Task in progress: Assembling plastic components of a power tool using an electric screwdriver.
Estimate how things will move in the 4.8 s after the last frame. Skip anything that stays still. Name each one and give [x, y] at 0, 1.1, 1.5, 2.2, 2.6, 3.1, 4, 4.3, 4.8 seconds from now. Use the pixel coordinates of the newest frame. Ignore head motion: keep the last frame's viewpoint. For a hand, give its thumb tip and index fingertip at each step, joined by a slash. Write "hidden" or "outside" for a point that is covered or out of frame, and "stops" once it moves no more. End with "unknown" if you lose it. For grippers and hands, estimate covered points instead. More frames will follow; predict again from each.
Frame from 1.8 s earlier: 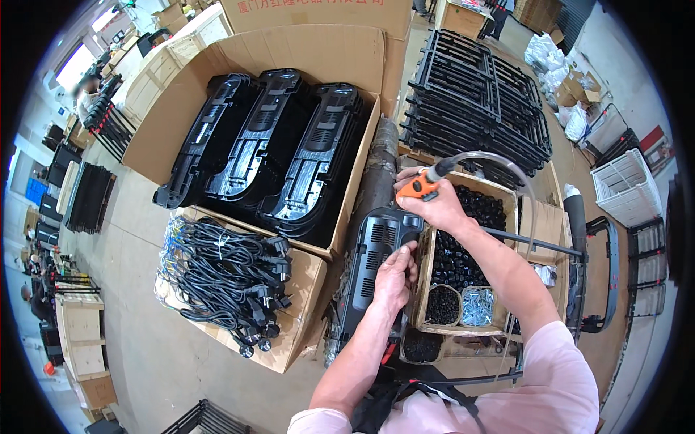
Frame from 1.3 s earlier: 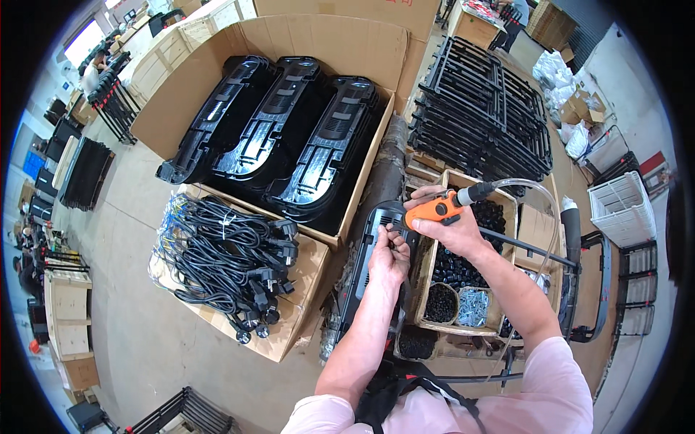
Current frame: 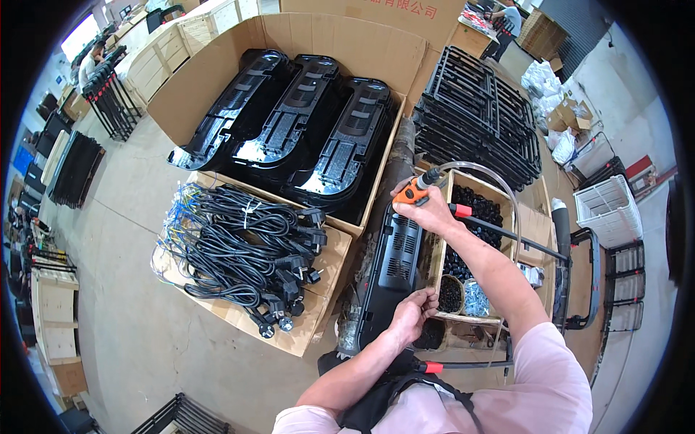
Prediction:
orange power screwdriver: [413, 192] [552, 254] [548, 295] [492, 258] stops
small black plastic wheel: hidden hidden hidden [452, 295] [442, 328] [441, 328] [438, 326] [435, 323] [429, 318]
left hand: [424, 291]/[433, 291] [436, 329]/[427, 330] [456, 258]/[454, 246] [450, 285]/[455, 291] [444, 319]/[443, 319] [445, 322]/[445, 320] [444, 327]/[441, 322] [442, 326]/[440, 319] [435, 320]/[432, 314]
right hand: [398, 207]/[399, 195] [522, 253]/[524, 233] [526, 295]/[530, 284] [473, 260]/[472, 260] [462, 297]/[459, 289] [462, 296]/[461, 291] [467, 293]/[465, 289] [473, 294]/[471, 291] [458, 293]/[455, 290]

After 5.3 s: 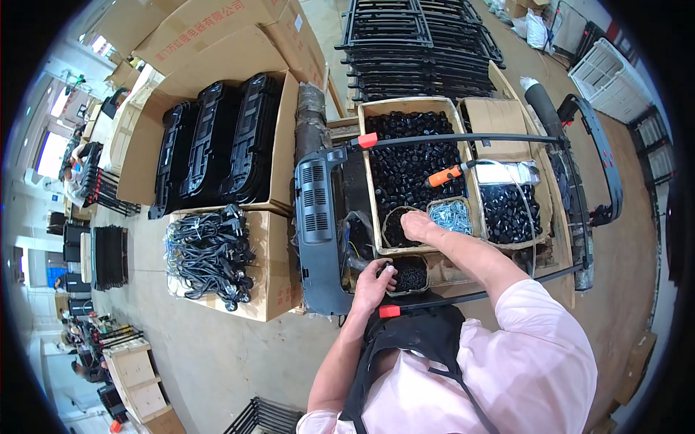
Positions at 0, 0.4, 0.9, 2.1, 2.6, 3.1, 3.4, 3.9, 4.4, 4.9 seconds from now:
small black plastic wheel: [387, 268] [382, 258] [375, 258] hidden hidden hidden hidden hidden hidden hidden
left hand: [391, 268]/[391, 262] [386, 260]/[387, 254] [374, 260]/[382, 256] [303, 296]/[306, 287] [312, 285]/[310, 277] [315, 266]/[323, 257] [318, 258]/[330, 253] [314, 238]/[332, 239] [334, 263]/[351, 260] [363, 255]/[375, 255]
right hand: [408, 227]/[409, 230] [391, 228]/[391, 229] [378, 254]/[376, 250] [318, 273]/[318, 264] [315, 264]/[316, 254] [315, 254]/[314, 242] [317, 251]/[318, 241] [317, 232]/[315, 222] [305, 196]/[300, 188] [302, 199]/[302, 195]

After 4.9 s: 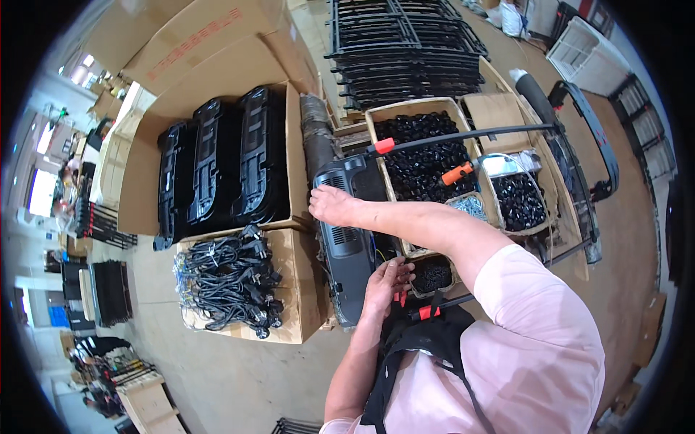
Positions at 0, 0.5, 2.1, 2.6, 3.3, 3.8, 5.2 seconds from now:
orange power screwdriver: [457, 173] [457, 173] [455, 174] [443, 178] [432, 182] [368, 195] [305, 181]
handful of small black screws: hidden hidden [428, 229] [430, 238] [389, 232] [359, 225] [371, 243]
left hand: [393, 261]/[403, 260] [408, 250]/[415, 249] [424, 218]/[431, 219] [426, 224]/[434, 224] [378, 217]/[386, 213] [342, 214]/[353, 208] [360, 228]/[371, 222]
right hand: [320, 212]/[320, 208] [430, 227]/[430, 227] [448, 179]/[452, 176] [432, 189]/[433, 172] [423, 191]/[425, 167] [371, 203]/[374, 176] [313, 188]/[313, 169]

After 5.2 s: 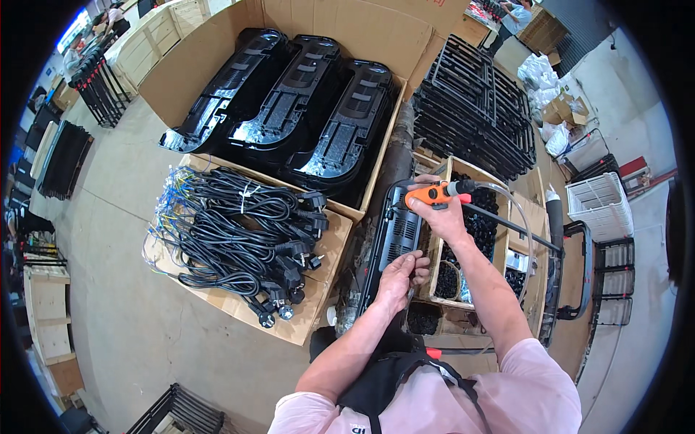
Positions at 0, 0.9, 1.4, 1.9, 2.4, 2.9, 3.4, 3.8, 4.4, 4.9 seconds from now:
orange power screwdriver: [430, 195] [453, 236] [458, 241] [437, 220] [432, 215] [430, 213] [419, 210] [447, 285] [450, 298] [420, 291]
handful of small black screws: [414, 273] [394, 254] [398, 259] [408, 275] hidden hidden hidden [388, 301] [395, 312] hidden
left hand: [412, 256]/[421, 255] [383, 236]/[394, 237] [388, 240]/[399, 238] [402, 258]/[412, 257] [409, 283]/[416, 281] [405, 283]/[414, 282] [397, 282]/[408, 283] [375, 284]/[388, 281] [382, 296]/[396, 291] [391, 309]/[404, 312]
right hand: [412, 201]/[418, 183] [436, 241]/[440, 217] [440, 247]/[445, 223] [421, 225]/[428, 203] [414, 221]/[421, 199] [411, 220]/[416, 202] [405, 224]/[409, 203] [431, 295]/[435, 265] [434, 308]/[437, 278] [404, 303]/[406, 274]

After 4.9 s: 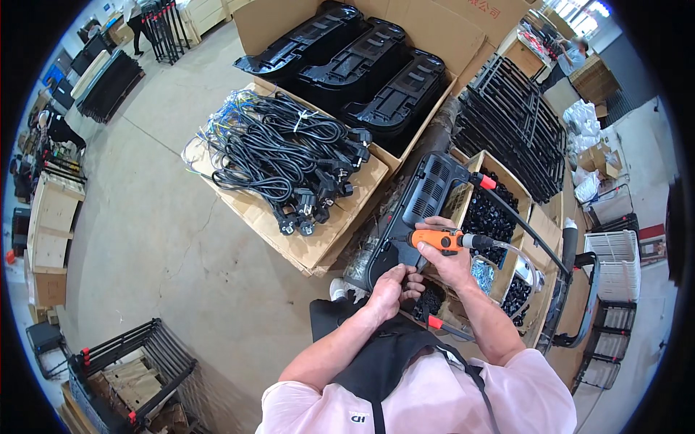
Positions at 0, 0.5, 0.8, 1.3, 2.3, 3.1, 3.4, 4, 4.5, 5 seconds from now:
orange power screwdriver: [438, 239] [426, 236] [437, 240] [469, 265] [458, 265] [427, 263] [415, 262] [508, 324] [484, 374] [443, 318]
left hand: [404, 265]/[415, 272] [406, 269]/[415, 273] [404, 269]/[409, 269] [398, 268]/[405, 264] [390, 259]/[404, 258] [387, 256]/[399, 251] [399, 269]/[410, 266] [427, 259]/[438, 263] [458, 265]/[453, 264] [441, 315]/[418, 314]
right hand: [421, 246]/[427, 221] [409, 246]/[411, 227] [419, 247]/[426, 222] [451, 272]/[459, 245] [441, 272]/[447, 246] [410, 268]/[417, 243] [398, 270]/[400, 251] [493, 325]/[506, 306] [483, 370]/[487, 364] [449, 319]/[442, 316]

